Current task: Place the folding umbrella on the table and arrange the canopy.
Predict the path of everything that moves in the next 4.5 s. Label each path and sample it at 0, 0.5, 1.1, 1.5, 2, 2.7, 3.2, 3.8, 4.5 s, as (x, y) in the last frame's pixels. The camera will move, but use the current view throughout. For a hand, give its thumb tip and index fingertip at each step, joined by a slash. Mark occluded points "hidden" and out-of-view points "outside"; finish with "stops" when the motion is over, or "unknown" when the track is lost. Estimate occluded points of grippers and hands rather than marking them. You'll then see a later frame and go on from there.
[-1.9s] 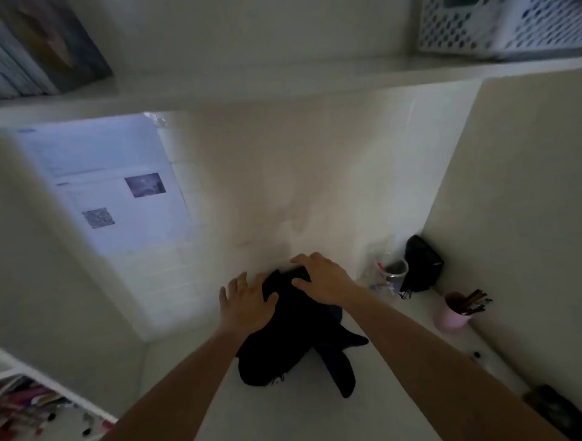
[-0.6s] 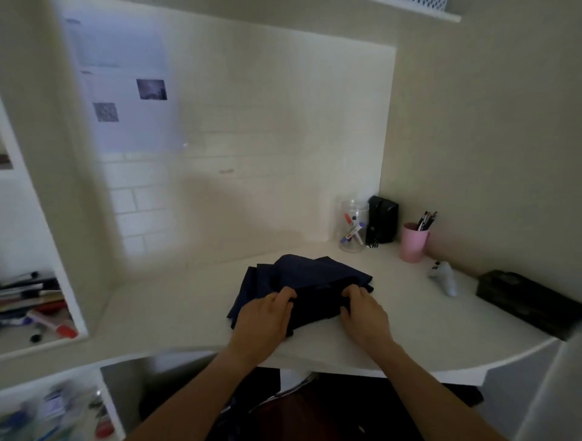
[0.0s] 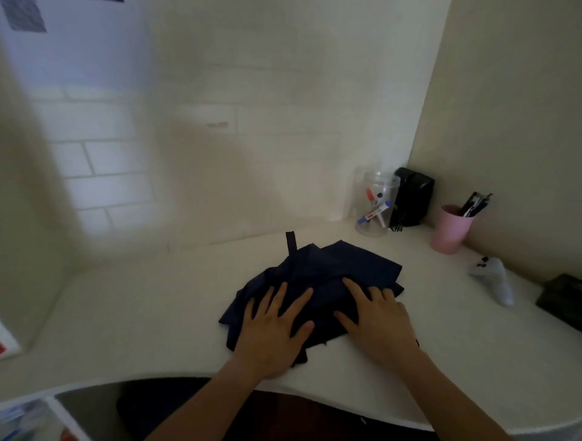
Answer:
navy blue folding umbrella: (314, 291) (342, 212) outside outside outside (536, 63) (404, 97) (302, 243) (269, 257)
left hand: (310, 321)/(307, 287) (306, 242)/(301, 205) (352, 36)/outside unknown
right hand: (337, 309)/(348, 276) (373, 240)/(391, 212) (485, 105)/(568, 17) (484, 136)/outside (459, 143)/outside (440, 192)/(550, 105) (396, 199)/(447, 114) (258, 273)/(314, 249) (243, 200)/(273, 199)

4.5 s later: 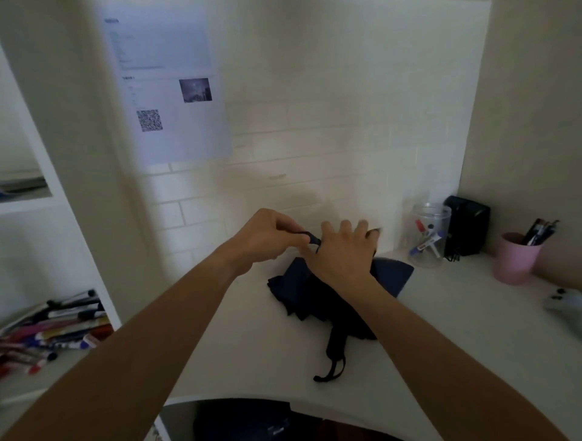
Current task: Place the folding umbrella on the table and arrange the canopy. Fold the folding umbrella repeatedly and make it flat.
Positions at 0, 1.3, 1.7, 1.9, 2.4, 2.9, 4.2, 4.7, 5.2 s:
navy blue folding umbrella: (332, 293) (314, 221) (318, 274) (315, 291) (328, 316) (337, 329) (314, 321) (319, 318) (321, 311)
left hand: (308, 237)/(309, 238) (265, 218)/(266, 231) (270, 274)/(271, 272) (263, 298)/(254, 287) (334, 386)/(349, 361) (340, 410)/(351, 381) (295, 392)/(298, 351) (296, 283)/(277, 281) (302, 262)/(293, 259)
right hand: (306, 243)/(330, 241) (353, 119)/(347, 113) (362, 241)/(359, 237) (368, 296)/(366, 291) (406, 428)/(392, 416) outside (350, 389)/(338, 348) (348, 286)/(358, 274) (352, 269)/(354, 257)

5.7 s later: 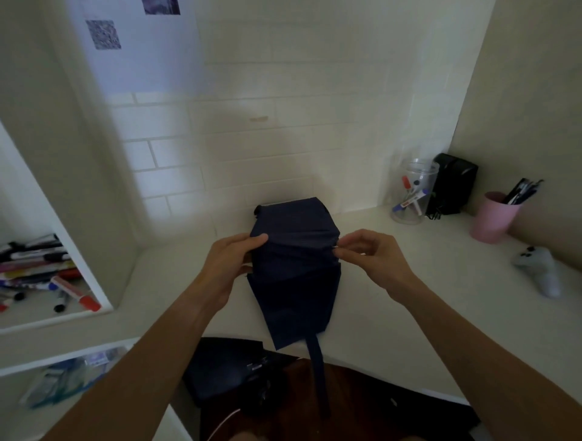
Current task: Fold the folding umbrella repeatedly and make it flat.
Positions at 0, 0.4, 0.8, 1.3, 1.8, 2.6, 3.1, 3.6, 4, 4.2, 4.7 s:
left hand: (266, 236)/(270, 238) (263, 248)/(266, 251) (267, 255)/(268, 260) (264, 266)/(266, 273) (269, 304)/(268, 313) (302, 326)/(309, 301) (290, 336)/(295, 299) (291, 336)/(294, 298) (289, 321)/(274, 302) (272, 280)/(252, 275) (262, 287)/(267, 296)
right hand: (337, 252)/(339, 245) (333, 260)/(332, 255) (332, 272)/(333, 259) (331, 288)/(332, 275) (336, 304)/(335, 303) (325, 305)/(311, 291) (324, 248)/(326, 235) (315, 229)/(312, 211) (329, 273)/(324, 256) (330, 293)/(328, 277) (341, 270)/(336, 276)

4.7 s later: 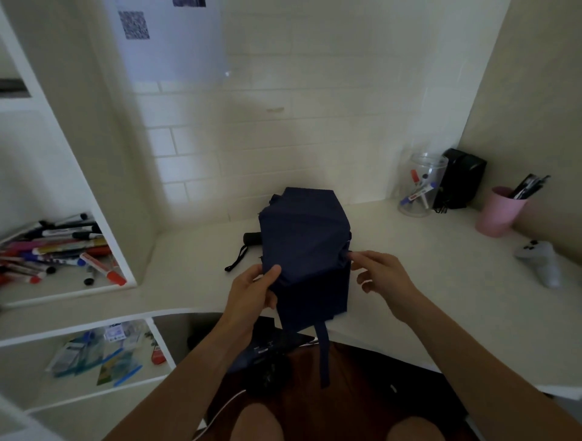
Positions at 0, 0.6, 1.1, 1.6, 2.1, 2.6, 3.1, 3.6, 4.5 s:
left hand: (278, 266)/(282, 275) (284, 270)/(287, 288) (294, 299)/(287, 318) (293, 304)/(285, 328) (298, 319)/(280, 304) (293, 305)/(295, 275) (285, 298)/(288, 265) (285, 297)/(289, 265) (284, 293)/(270, 264)
right hand: (352, 254)/(347, 259) (343, 263)/(341, 265) (346, 287)/(349, 282) (350, 303)/(352, 306) (343, 295)/(346, 287) (323, 298)/(318, 270) (329, 291)/(323, 263) (318, 206)/(324, 185) (346, 298)/(342, 294)

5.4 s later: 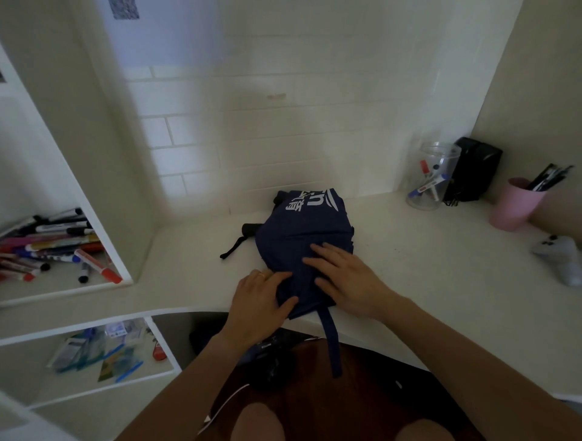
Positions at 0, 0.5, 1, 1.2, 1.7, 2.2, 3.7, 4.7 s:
left hand: (297, 297)/(288, 276) (300, 299)/(300, 267) (297, 303)/(298, 267) (298, 302)/(298, 267) (296, 303)/(297, 268) (289, 275)/(262, 269) (290, 278)/(293, 285) (277, 275)/(275, 291)
right hand: (317, 277)/(307, 257) (320, 295)/(320, 257) (331, 199)/(344, 197) (316, 200)/(324, 193) (347, 244)/(347, 240) (341, 284)/(339, 279) (348, 271)/(344, 278) (346, 274)/(345, 289)

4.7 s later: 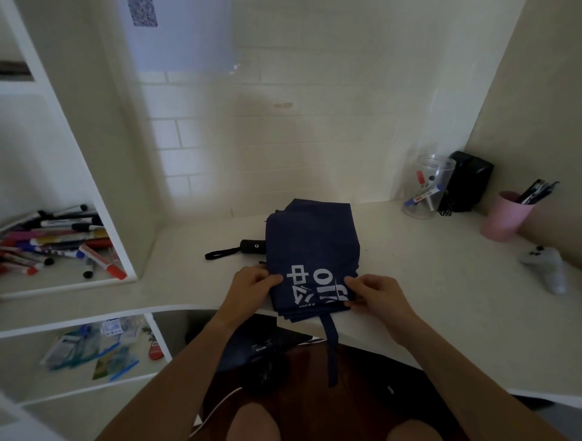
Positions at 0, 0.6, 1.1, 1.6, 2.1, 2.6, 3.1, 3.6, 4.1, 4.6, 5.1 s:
left hand: (280, 276)/(278, 292) (291, 301)/(273, 315) (300, 287)/(291, 277) (299, 301)/(304, 271) (299, 299)/(304, 270) (298, 301)/(296, 272) (300, 269)/(284, 243) (298, 282)/(264, 234) (290, 287)/(292, 263) (294, 294)/(289, 273) (302, 300)/(311, 273)
right hand: (346, 276)/(345, 291) (349, 283)/(364, 300) (324, 302)/(319, 287) (329, 297)/(327, 266) (332, 212)/(338, 193) (345, 304)/(338, 287) (346, 299)/(341, 290) (353, 302)/(350, 297) (357, 299)/(350, 293) (327, 280)/(319, 260) (324, 299)/(317, 271)

